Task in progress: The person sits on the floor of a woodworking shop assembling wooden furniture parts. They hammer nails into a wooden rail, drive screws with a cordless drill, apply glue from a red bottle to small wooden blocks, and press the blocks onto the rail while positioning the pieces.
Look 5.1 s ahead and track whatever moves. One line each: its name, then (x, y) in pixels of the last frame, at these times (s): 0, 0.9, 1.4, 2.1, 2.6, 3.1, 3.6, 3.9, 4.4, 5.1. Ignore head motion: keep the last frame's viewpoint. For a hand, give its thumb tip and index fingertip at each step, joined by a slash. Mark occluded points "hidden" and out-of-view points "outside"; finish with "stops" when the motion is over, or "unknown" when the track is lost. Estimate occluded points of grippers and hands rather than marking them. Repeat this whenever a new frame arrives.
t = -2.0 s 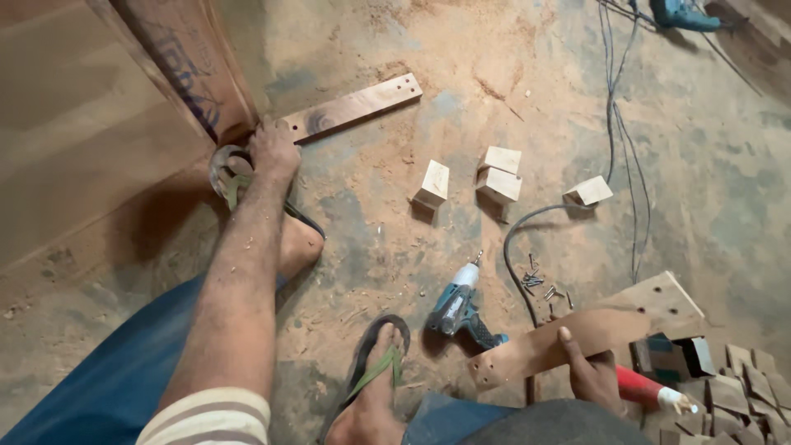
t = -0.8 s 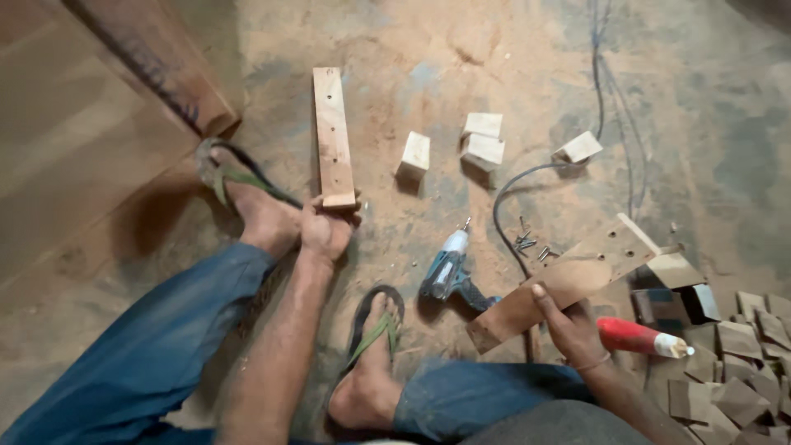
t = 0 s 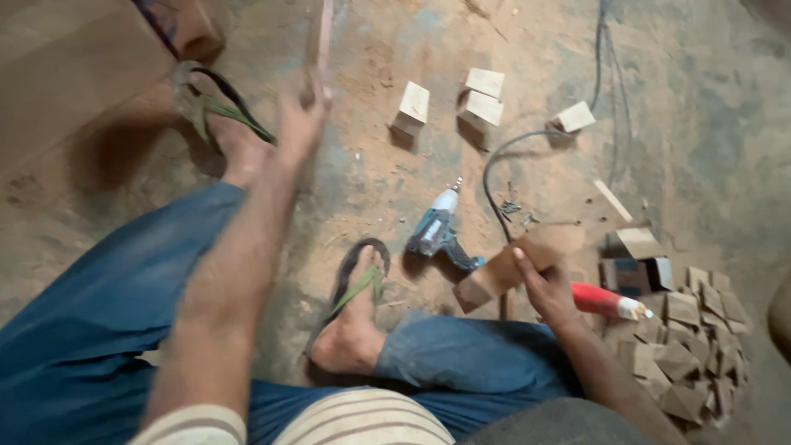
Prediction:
drilled wooden rail with dark knot: (321, 43) (287, 17) stops
plain drilled wooden rail: (541, 251) (487, 283) (443, 284) (433, 289) (380, 247) (316, 290) (318, 288) (320, 290) (307, 297) (307, 297)
small wooden block: (410, 109) (410, 109) (410, 109) (410, 109) (410, 109) (410, 109) (411, 98) (405, 169) (380, 233) (342, 255)
left hand: (330, 85)/(312, 73) (442, 324)/(441, 308) (410, 304)/(410, 305) (410, 274)/(409, 287) (375, 285)/(372, 227) (359, 303)/(356, 254) (366, 261)/(356, 228) (361, 237)/(348, 201) (365, 269)/(359, 204) (358, 284)/(346, 234)
right hand: (518, 254)/(517, 249) (553, 248)/(548, 235) (580, 239)/(544, 225) (558, 240)/(535, 231) (419, 249)/(429, 230) (436, 189)/(440, 188) (395, 100)/(421, 89) (421, 144)/(420, 146) (404, 196)/(388, 214) (364, 280)/(361, 246)

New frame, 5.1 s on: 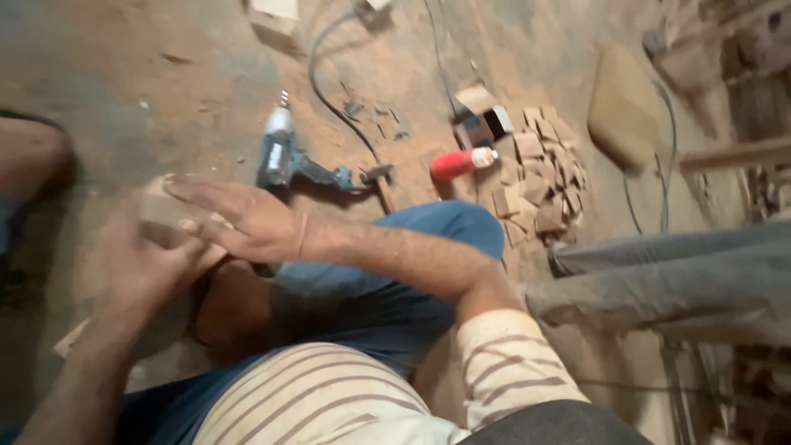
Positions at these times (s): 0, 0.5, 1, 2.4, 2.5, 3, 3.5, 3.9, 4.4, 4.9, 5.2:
small wooden block: (171, 210) (109, 201) (137, 166) (183, 170) (186, 172) (185, 176) (180, 175) (176, 174) (172, 172) (175, 181) (169, 178)
red glue bottle: (461, 163) (446, 167) (448, 156) (5, 69) (13, 72) (6, 93) (105, 52) (124, 52) (171, 101) (96, 118) (127, 122)
left hand: (207, 232)/(164, 187) (111, 197)/(112, 184) (157, 187)/(89, 153) (194, 202)/(118, 162) (197, 204)/(120, 161) (192, 198)/(115, 163) (188, 202)/(120, 164) (187, 203)/(115, 165) (187, 204)/(111, 166) (196, 208)/(122, 167) (187, 203)/(111, 163)
right hand: (199, 221)/(177, 187) (417, 158)/(423, 143) (426, 157)/(433, 142) (115, 65)/outside (118, 70)/outside (104, 84)/(119, 7) (170, 50)/outside (176, 59)/outside (214, 108)/(219, 19) (159, 125)/(157, 26) (170, 115)/(174, 14)

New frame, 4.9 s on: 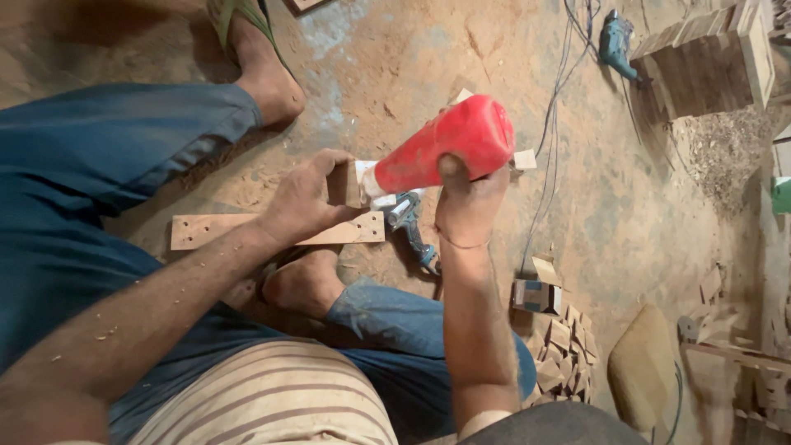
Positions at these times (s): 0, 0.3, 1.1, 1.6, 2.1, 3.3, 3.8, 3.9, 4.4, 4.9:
small wooden block: (355, 184) (354, 180) (345, 182) (354, 185) (345, 171) (352, 183) stops
red glue bottle: (445, 147) (450, 157) (539, 184) (497, 279) hidden (508, 277) stops
left hand: (365, 210)/(348, 157) (365, 204)/(347, 152) (353, 206)/(332, 162) (356, 208)/(342, 172) (342, 201)/(329, 155) (354, 209)/(343, 158) stops
right hand: (450, 166)/(468, 120) (461, 166)/(483, 122) (575, 182)/(542, 169) (495, 284)/(503, 271) unknown

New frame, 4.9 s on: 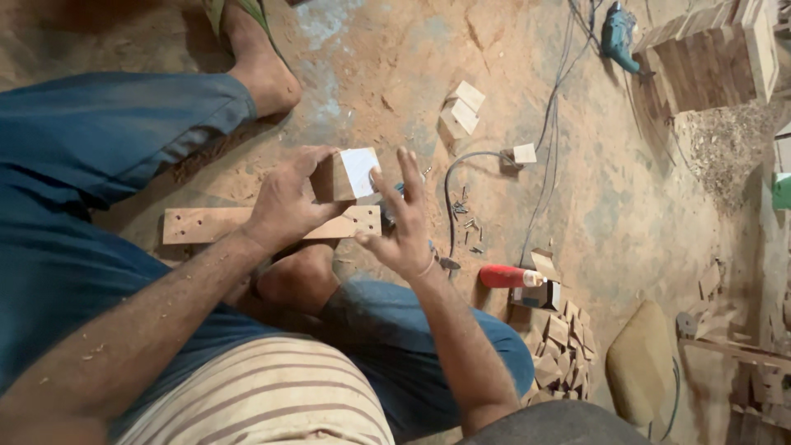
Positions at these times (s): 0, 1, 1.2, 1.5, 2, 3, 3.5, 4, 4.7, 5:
small wooden block: (347, 174) (350, 184) (352, 184) (351, 189) (349, 181) (347, 191) (344, 187) (346, 183) (309, 188) (311, 183)
left hand: (346, 203)/(334, 150) (345, 210)/(338, 157) (343, 211)/(337, 159) (346, 216)/(341, 161) (344, 210)/(335, 158) (341, 218)/(342, 170) (343, 212)/(340, 162) (342, 202)/(334, 166) (309, 194)/(301, 175) (309, 194)/(302, 174)
right hand: (349, 246)/(365, 177) (367, 221)/(380, 153) (369, 211)/(383, 153) (370, 214)/(385, 152) (371, 227)/(392, 169) (355, 225)/(363, 166) (334, 246)/(347, 176) (426, 177)/(419, 167) (438, 196)/(428, 188) (419, 152)/(419, 138)

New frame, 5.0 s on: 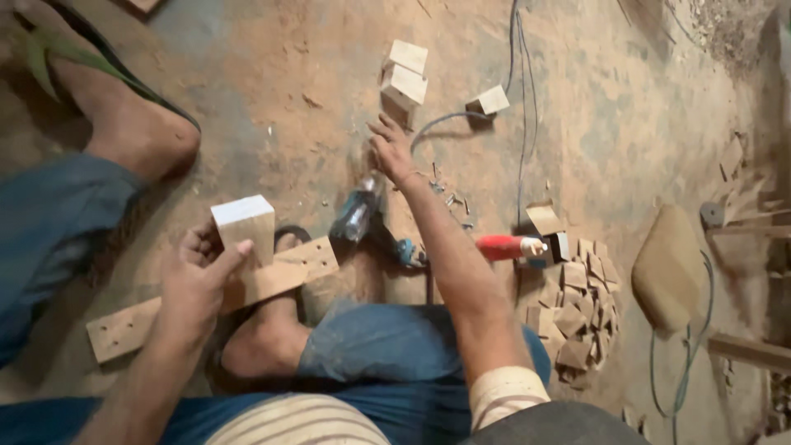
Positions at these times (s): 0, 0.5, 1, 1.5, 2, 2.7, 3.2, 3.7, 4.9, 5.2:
plain drilled wooden rail: (218, 298) (218, 298) (218, 298) (218, 298) (218, 298) (218, 298) (218, 298) (225, 299) (225, 270) (226, 270)
small wooden block: (245, 230) (246, 226) (255, 212) (307, 221) (352, 197) (315, 227) (308, 220) (346, 211) (403, 179) (401, 183)
left hand: (244, 245)/(233, 220) (244, 240)/(228, 214) (252, 232)/(242, 200) (289, 269)/(275, 226) (327, 242)/(312, 211) (303, 239)/(307, 216) (312, 242)/(309, 221) (312, 268)/(296, 224) (318, 253)/(302, 233) (320, 258)/(303, 230)
right hand: (371, 136)/(367, 119) (342, 132)/(379, 111) (340, 190)/(337, 184) (325, 244)/(319, 217) (339, 222)/(371, 184) (334, 242)/(326, 207) (316, 247)/(338, 206) (356, 236)/(360, 196) (409, 198)/(418, 179) (407, 201)/(416, 178)

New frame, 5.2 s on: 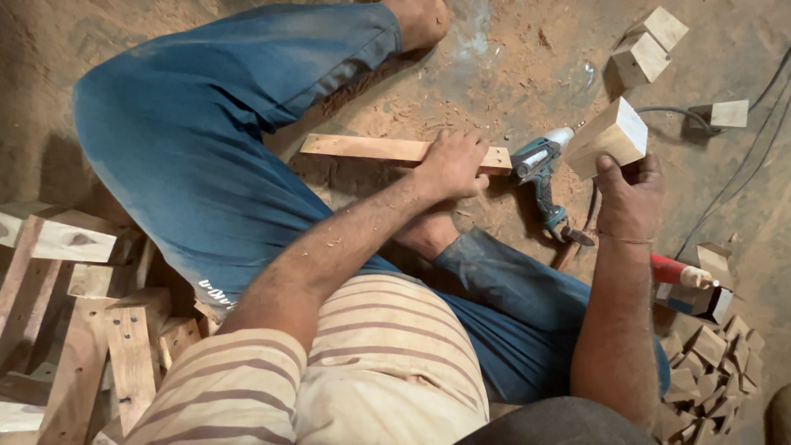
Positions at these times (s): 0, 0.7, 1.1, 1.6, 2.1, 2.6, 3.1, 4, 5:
plain drilled wooden rail: (405, 152) (401, 184) (401, 195) (400, 195) (392, 157) (397, 156) (427, 126) (488, 117) (478, 120)
small wooden block: (606, 140) (611, 139) (616, 139) (611, 140) (597, 143) (582, 156) (589, 158) (551, 152) (525, 144)
left hand: (482, 180)/(479, 149) (475, 190)/(490, 176) (472, 216)/(485, 168) (473, 219)/(486, 171) (470, 182)/(472, 138) (478, 178)/(477, 138) (504, 147)/(513, 83) (499, 143)/(512, 88) (470, 154)/(502, 95)
right hand: (604, 159)/(623, 142) (610, 159)/(631, 142) (614, 160)/(632, 148) (607, 162)/(625, 148) (591, 166)/(609, 146) (606, 162)/(594, 142) (636, 164)/(591, 140) (542, 181)/(570, 137) (516, 177)/(538, 131)

